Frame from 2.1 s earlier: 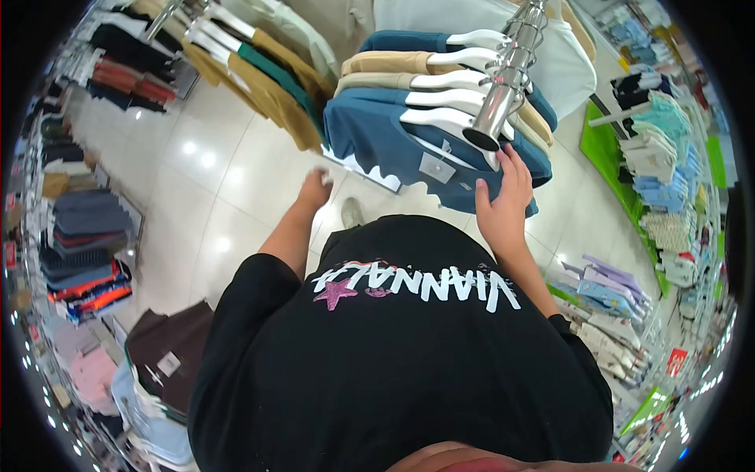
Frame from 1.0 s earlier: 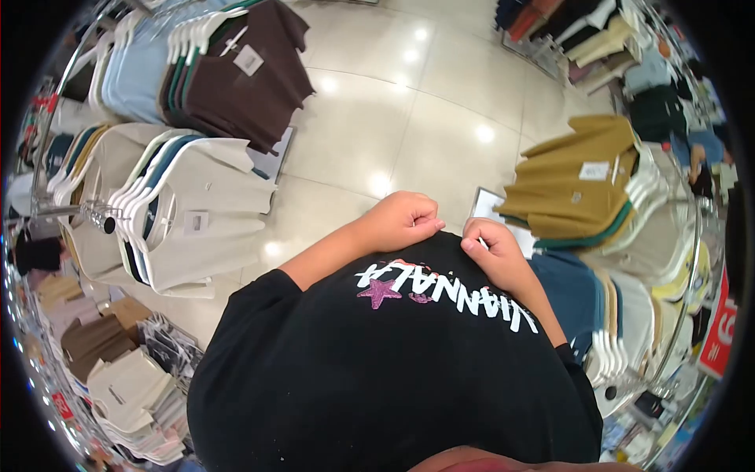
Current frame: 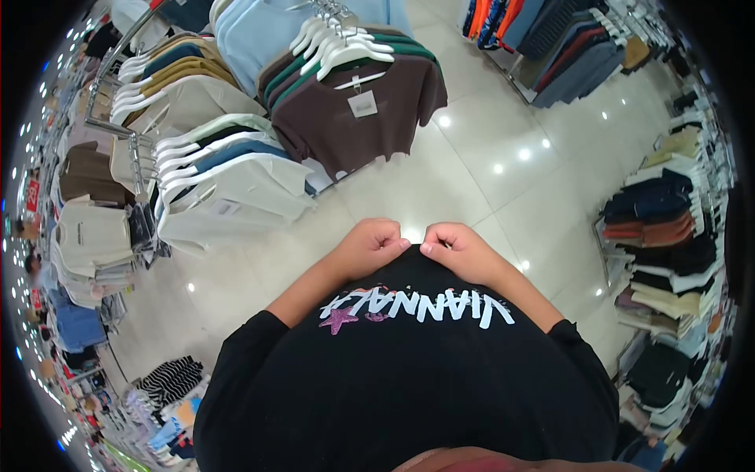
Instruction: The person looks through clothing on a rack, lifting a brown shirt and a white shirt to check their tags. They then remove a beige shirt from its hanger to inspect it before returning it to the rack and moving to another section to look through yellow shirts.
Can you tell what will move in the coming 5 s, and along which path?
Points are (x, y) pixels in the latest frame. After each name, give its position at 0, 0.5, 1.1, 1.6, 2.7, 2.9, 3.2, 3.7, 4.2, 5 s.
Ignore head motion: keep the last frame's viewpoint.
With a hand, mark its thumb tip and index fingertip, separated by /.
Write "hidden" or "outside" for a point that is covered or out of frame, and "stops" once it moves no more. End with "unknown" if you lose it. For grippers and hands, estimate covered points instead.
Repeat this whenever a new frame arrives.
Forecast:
brown short-sleeved shirt: (309, 90) (309, 90) (309, 90) (309, 90) (417, 55) (442, 61) (500, 99) (545, 141) (517, 115) (514, 118)
white plastic hanger: (342, 42) (342, 42) (342, 42) (342, 42) (424, 30) (466, 40) (522, 74) (551, 103) (518, 100) (517, 98)
left hand: (407, 243)/(383, 250) (412, 177)/(401, 188) (287, 74)/(286, 66) (292, 80)/(294, 73) (318, 59)/(312, 48) (326, 64)/(320, 53) (400, 79)/(397, 66) (515, 134)/(507, 113) (504, 142)/(493, 141) (512, 144)/(499, 146)
right hand: (423, 246)/(432, 256) (436, 175)/(445, 183) (378, 62)/(380, 61) (376, 38)/(367, 34) (447, 42)/(455, 40) (491, 58)/(498, 62) (545, 98)/(552, 104) (570, 112)/(572, 108) (510, 129)/(510, 125) (513, 136)/(509, 126)

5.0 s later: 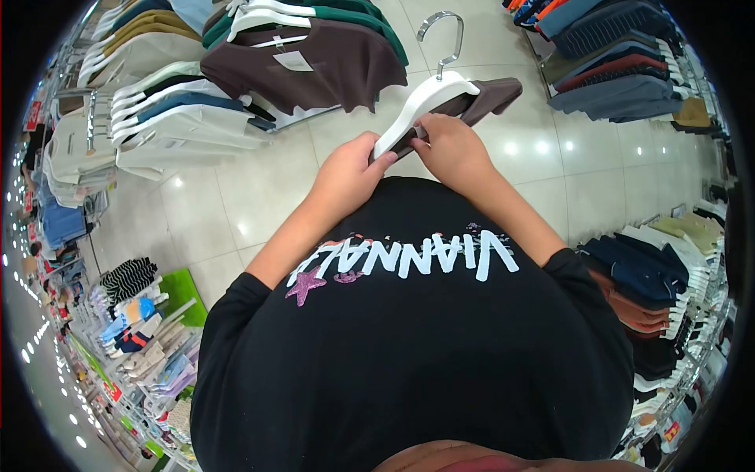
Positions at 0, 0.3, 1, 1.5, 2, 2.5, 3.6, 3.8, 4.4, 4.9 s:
brown short-sleeved shirt: (460, 112) (452, 117) (428, 136) (377, 111) (364, 100) (313, 97) (228, 93) (237, 95) (204, 148) (239, 136)
white plastic hanger: (434, 91) (427, 82) (423, 98) (340, 45) (312, 28) (260, 32) (210, 53) (213, 63) (227, 135) (220, 79)
left hand: (393, 155)/(382, 151) (392, 153)/(380, 150) (386, 163)/(376, 160) (330, 132)/(327, 129) (309, 122)/(308, 125) (257, 106)/(262, 107) (185, 123)/(192, 121) (180, 128)/(182, 123) (181, 147)/(185, 133) (175, 132)/(179, 123)
right hand: (417, 140)/(420, 125) (432, 128)/(424, 122) (452, 113)/(456, 102) (417, 162)/(416, 135) (433, 143)/(442, 152) (317, 122)/(305, 113) (204, 119)/(200, 113) (180, 133)/(172, 125) (220, 148)/(224, 138) (223, 123)/(239, 109)

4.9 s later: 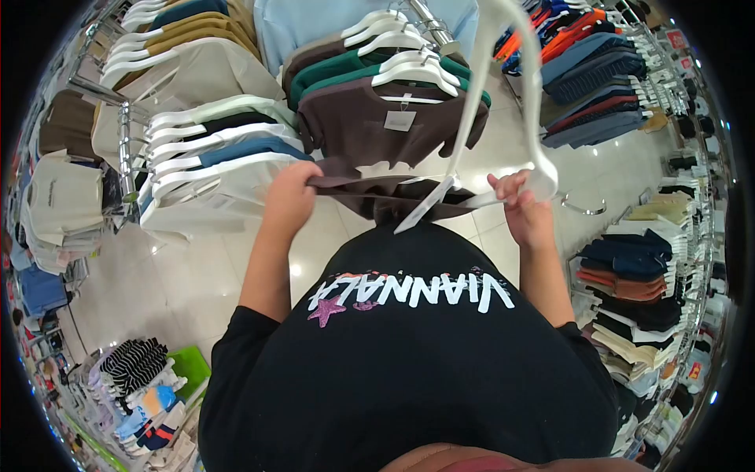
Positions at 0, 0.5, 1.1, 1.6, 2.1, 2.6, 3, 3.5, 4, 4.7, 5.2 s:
brown short-sleeved shirt: (383, 198) (394, 182) (413, 129) (412, 119) (416, 118) (415, 112) (391, 158) (364, 240) (372, 265) (358, 263) (345, 257)
white plastic hanger: (533, 159) (597, 119) (457, 50) (393, 57) (389, 55) (397, 54) stops
left hand: (306, 185)/(317, 174) (375, 193)/(384, 189) (399, 144)/(403, 141) (402, 142)/(406, 136) (404, 133)/(406, 128) (399, 109)/(400, 103) (401, 173)/(400, 150) (352, 236)/(367, 228) (359, 256)/(375, 255) (330, 247)/(331, 243) (290, 246)/(282, 241)
right hand: (521, 197)/(507, 182) (607, 142)/(595, 127) (472, 51)/(467, 45) (425, 52)/(413, 47) (436, 43)/(430, 35) (427, 106)/(409, 120) (388, 133)/(379, 140) (373, 272)/(399, 255) (377, 290)/(402, 273) (376, 280)/(394, 277) (400, 252)/(415, 246)

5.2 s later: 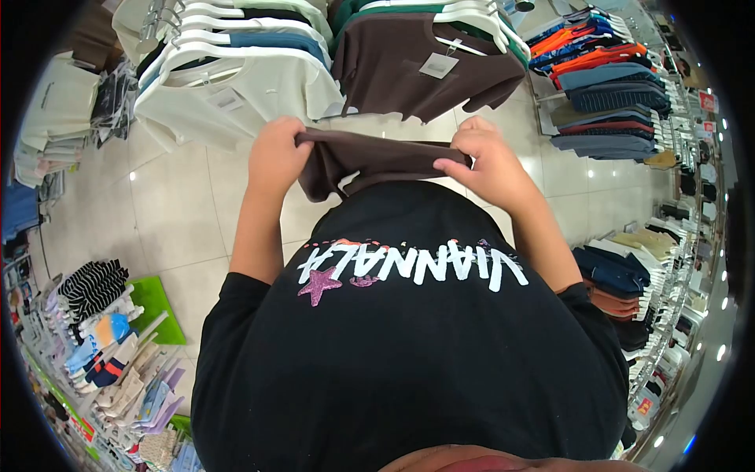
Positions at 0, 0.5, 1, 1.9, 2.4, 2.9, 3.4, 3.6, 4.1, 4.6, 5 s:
brown short-sleeved shirt: (375, 159) (447, 162) (563, 286) (545, 211) (551, 234) (510, 202) (458, 153) (444, 136) (469, 98) (465, 49) (466, 51)
white plastic hanger: (460, 3) (460, 3) (460, 3) (460, 3) (460, 3) (460, 3) (460, 3) (460, 3) (460, 3) (456, 3) (481, 1)
left hand: (307, 142)/(301, 135) (261, 130)/(242, 122) (479, 387)/(461, 381) (557, 234)/(553, 226) (533, 210)/(545, 204) (454, 162)/(456, 158) (385, 143)/(387, 137) (371, 124)/(377, 118) (426, 75)/(432, 77) (455, 58)/(460, 54) (451, 48)/(455, 45)
right hand: (446, 161)/(461, 159) (562, 194)/(583, 204) (640, 323)/(640, 313) (557, 208)/(542, 210) (562, 242)/(558, 246) (548, 210)/(541, 205) (521, 160)/(518, 154) (507, 148)/(504, 142) (520, 104)/(516, 95) (500, 10)/(489, 3) (508, 8)/(502, 3)

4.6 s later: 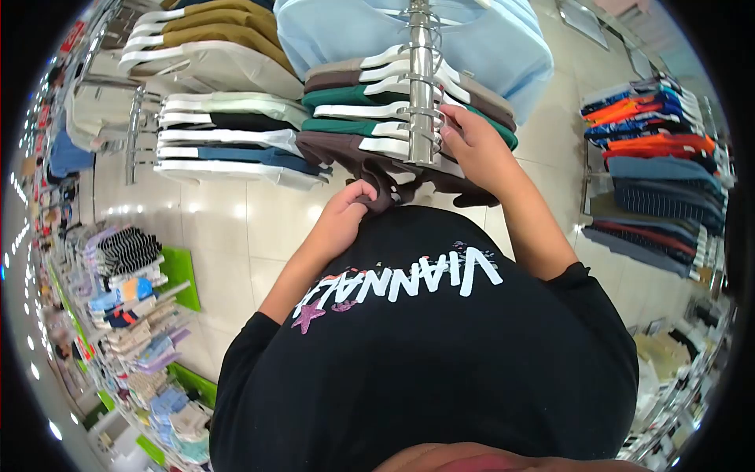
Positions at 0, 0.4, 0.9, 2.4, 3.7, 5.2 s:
brown short-sleeved shirt: (383, 191) (382, 191) (386, 213) (422, 347) (376, 310) (549, 189)
white plastic hanger: (403, 111) (443, 103) (584, 265) (441, 348) (382, 309) (540, 163)
left hand: (362, 207)/(372, 200) (360, 193)/(371, 186) (368, 204)/(374, 197) (422, 387)/(421, 375) (351, 309)/(348, 298) (467, 189)/(479, 182)
right hand: (444, 130)/(440, 113) (460, 124)/(461, 111) (601, 289)/(605, 266) (458, 378)/(465, 371) (442, 337)/(445, 331) (599, 198)/(601, 193)

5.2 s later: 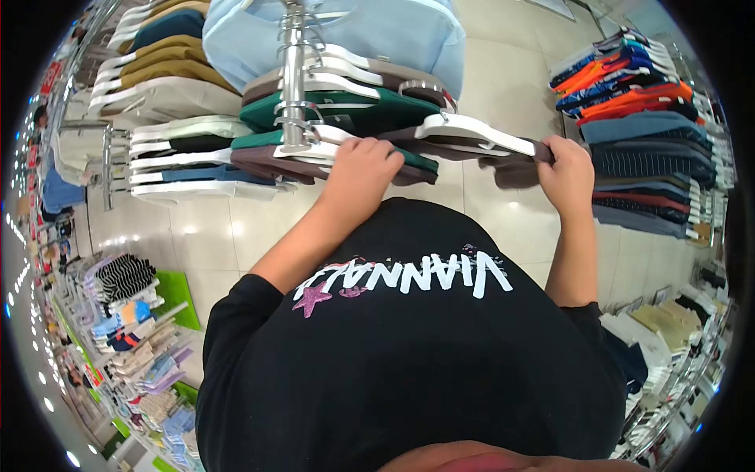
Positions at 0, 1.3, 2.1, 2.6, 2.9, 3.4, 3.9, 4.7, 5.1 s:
brown short-sleeved shirt: (478, 153) (283, 118) (283, 118) (283, 118) (283, 118) (283, 118) (283, 118) hidden hidden
white plastic hanger: (462, 127) (332, 110) (332, 110) (332, 110) (332, 110) (332, 110) (332, 110) hidden hidden
left hand: (381, 168)/(393, 159) (271, 157)/(277, 130) (280, 159)/(282, 143) (269, 162)/(259, 145) (337, 192)/(327, 179) (550, 247)/(538, 243) (577, 146)/(560, 139) (517, 0)/(507, 3) outside
right hand: (543, 153)/(544, 147) (373, 154)/(382, 136) (395, 171)/(399, 158) (428, 178)/(438, 163) (494, 216)/(499, 213) (572, 267)/(583, 280) (595, 173)/(610, 185) (539, 3)/(554, 5) outside

